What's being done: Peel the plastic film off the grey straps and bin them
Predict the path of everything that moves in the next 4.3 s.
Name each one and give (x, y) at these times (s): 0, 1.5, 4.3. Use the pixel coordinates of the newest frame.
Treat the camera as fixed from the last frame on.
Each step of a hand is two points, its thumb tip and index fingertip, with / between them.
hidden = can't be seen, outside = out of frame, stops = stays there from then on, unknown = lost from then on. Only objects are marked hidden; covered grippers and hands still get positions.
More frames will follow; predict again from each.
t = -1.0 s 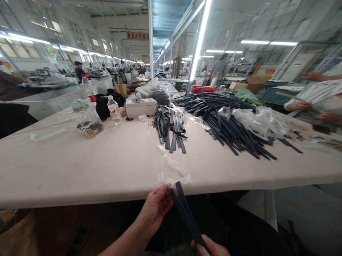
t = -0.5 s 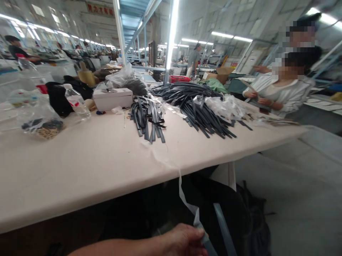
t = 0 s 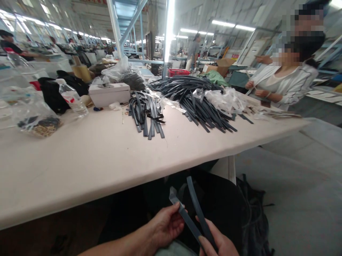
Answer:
grey strap: (191, 224) (174, 201) (259, 213)
grey strap: hidden (179, 196) (303, 191)
clear plastic film sleeve: (176, 200) (170, 195) (248, 213)
left hand: (181, 203)/(184, 209) (177, 202)/(180, 205) (249, 230)/(247, 225)

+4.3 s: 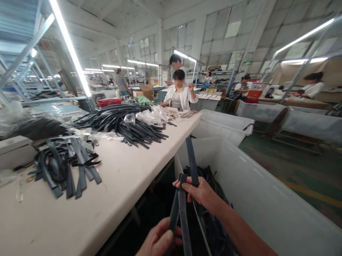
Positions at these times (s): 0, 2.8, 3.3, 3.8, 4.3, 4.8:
grey strap: (193, 167) hidden hidden hidden (129, 200) (133, 198)
clear plastic film sleeve: hidden (111, 134) (113, 136) (117, 173) (118, 202) (117, 194)
left hand: (176, 228)/(183, 218) (122, 139)/(120, 136) (122, 142)/(120, 143) (108, 200)/(115, 194) (113, 236)/(115, 224) (127, 216)/(129, 223)

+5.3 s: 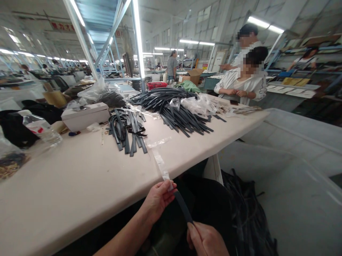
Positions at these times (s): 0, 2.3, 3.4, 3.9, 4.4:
grey strap: (186, 213) (187, 237) (182, 224) (189, 234) (183, 235)
clear plastic film sleeve: (162, 165) (161, 216) (161, 209) (165, 211) (171, 218)
left hand: (169, 179)/(172, 183) (174, 221)/(178, 227) (167, 209)/(169, 212) (166, 209)/(170, 212) (173, 215)/(177, 218)
right hand: (189, 222)/(190, 245) (192, 238)/(187, 222) (188, 225)/(185, 212) outside/(194, 251) (187, 248)/(180, 247)

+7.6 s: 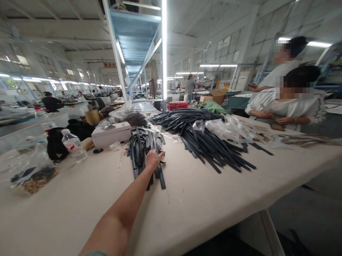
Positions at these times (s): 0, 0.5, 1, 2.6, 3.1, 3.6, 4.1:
clear plastic film sleeve: (159, 146) (158, 144) (140, 207) (55, 184) (81, 217) (122, 214) (135, 220)
grey strap: (161, 174) (161, 174) (161, 174) (158, 168) (161, 178) outside outside
left hand: (164, 152)/(159, 150) (161, 147)/(160, 151) (140, 212)/(145, 215) outside (110, 228)/(108, 231) (160, 239)/(163, 239) outside

